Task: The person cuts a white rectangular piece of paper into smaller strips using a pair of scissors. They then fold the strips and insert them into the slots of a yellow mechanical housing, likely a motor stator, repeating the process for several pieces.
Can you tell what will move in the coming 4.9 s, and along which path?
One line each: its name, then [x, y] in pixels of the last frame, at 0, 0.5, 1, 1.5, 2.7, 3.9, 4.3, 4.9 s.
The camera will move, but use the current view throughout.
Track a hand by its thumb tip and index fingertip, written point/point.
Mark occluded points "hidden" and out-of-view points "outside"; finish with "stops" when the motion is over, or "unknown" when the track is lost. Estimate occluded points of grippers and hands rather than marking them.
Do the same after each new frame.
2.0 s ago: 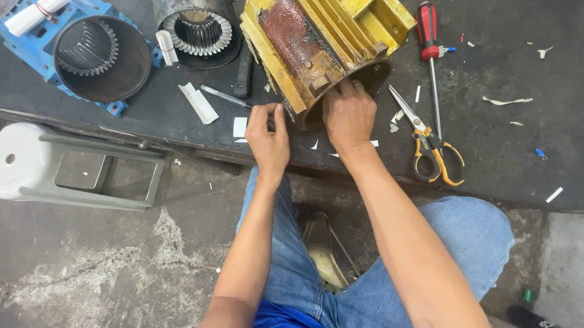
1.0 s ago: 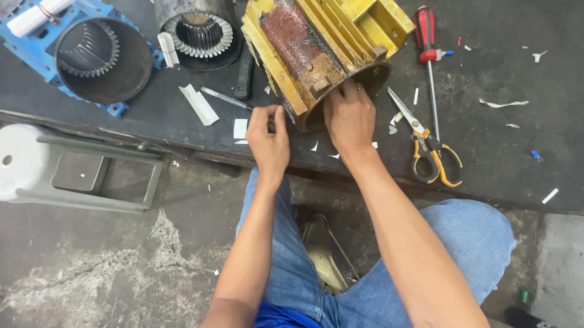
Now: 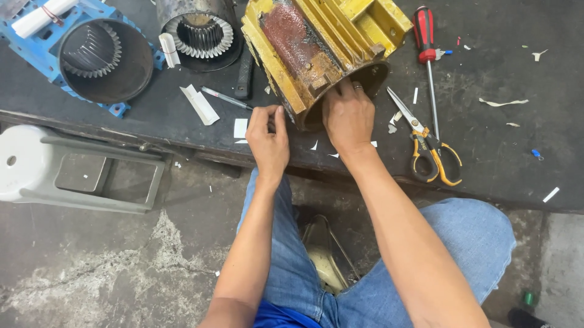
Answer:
white piece of insulation paper: hidden hidden hidden hidden hidden hidden [374, 137] [361, 141]
left hand: [278, 107]/[282, 110] [278, 108]/[282, 110] [278, 108]/[281, 111] [278, 109]/[282, 110] [278, 109]/[282, 110] [278, 108]/[282, 111] [285, 135]/[292, 136] [356, 158]/[370, 155]
right hand: [331, 97]/[330, 96] [329, 96]/[331, 96] [329, 94]/[335, 93] [334, 93]/[335, 96] [331, 98]/[334, 94] [330, 99]/[327, 94] [382, 146]/[372, 128] [427, 142]/[440, 134]

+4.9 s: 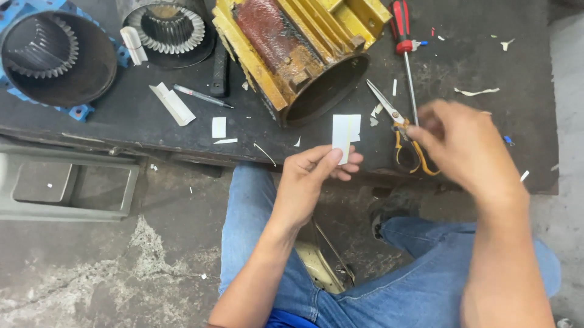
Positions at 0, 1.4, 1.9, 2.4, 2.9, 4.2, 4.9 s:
orange and black scissors: [405, 128] [335, 190] [340, 189] [341, 189] [341, 190] [344, 188] [339, 195]
white piece of insulation paper: [345, 135] [291, 122] [299, 128] [303, 128] [302, 128] [303, 128] [293, 148]
left hand: [341, 152]/[354, 148] [298, 141]/[303, 154] [304, 149]/[309, 156] [309, 149]/[313, 156] [308, 149]/[314, 156] [310, 149]/[316, 159] [289, 145]/[287, 153]
right hand: [409, 132]/[421, 124] [334, 235]/[329, 189] [337, 234]/[337, 187] [336, 234]/[339, 185] [336, 233]/[340, 182] [339, 230]/[341, 183] [340, 239]/[337, 192]

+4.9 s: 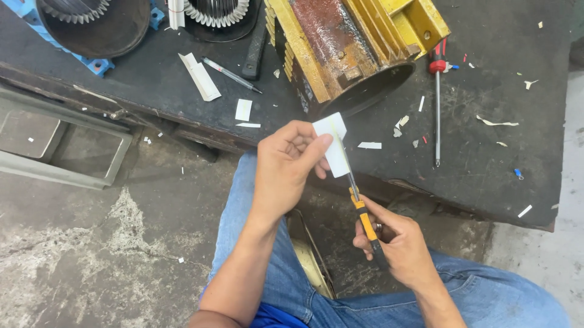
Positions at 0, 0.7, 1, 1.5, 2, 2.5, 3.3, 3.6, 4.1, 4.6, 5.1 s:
orange and black scissors: [358, 198] [366, 197] [370, 193] [418, 169] [420, 147] [426, 148] stops
white piece of insulation paper: [333, 142] [351, 154] [361, 152] [367, 145] [372, 139] [392, 143] [367, 112] [354, 90] stops
left hand: [330, 138]/[326, 146] [351, 150]/[345, 157] [359, 150]/[355, 156] [361, 146]/[359, 151] [366, 152]/[358, 149] [361, 145]/[360, 130] [317, 118]/[323, 118] [284, 88]/[289, 91] [280, 78]/[285, 83] [282, 80]/[287, 84] [286, 80]/[289, 88]
right hand: [352, 241]/[354, 194] [356, 238]/[363, 191] [357, 235]/[373, 189] [397, 197]/[417, 168] [428, 140]/[424, 132] [394, 135]/[384, 120] [356, 107]/[357, 103] [346, 89]/[352, 95] [348, 93]/[361, 105] [351, 89]/[353, 101] [346, 87]/[348, 83]

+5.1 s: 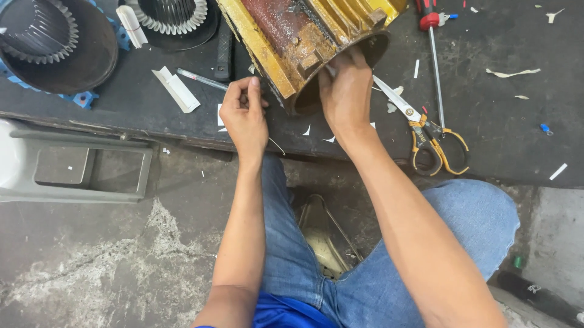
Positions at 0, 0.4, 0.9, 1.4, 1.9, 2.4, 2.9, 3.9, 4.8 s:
white piece of insulation paper: [331, 70] [330, 71] [328, 73] [325, 73] [328, 72] [327, 72] [326, 72] [327, 73] [322, 82]
left hand: [253, 80]/[260, 87] [254, 80]/[261, 87] [255, 81]/[262, 88] [255, 81]/[262, 88] [256, 81]/[263, 89] [256, 81]/[262, 89] [255, 81]/[262, 87] [258, 81]/[264, 89] [253, 83]/[253, 104]
right hand: [324, 71]/[325, 67] [324, 71]/[325, 72] [323, 73]/[324, 73] [321, 75]/[324, 69] [324, 72]/[326, 74] [323, 70]/[327, 72] [319, 76]/[326, 63] [339, 82]/[331, 65] [343, 83]/[347, 78]

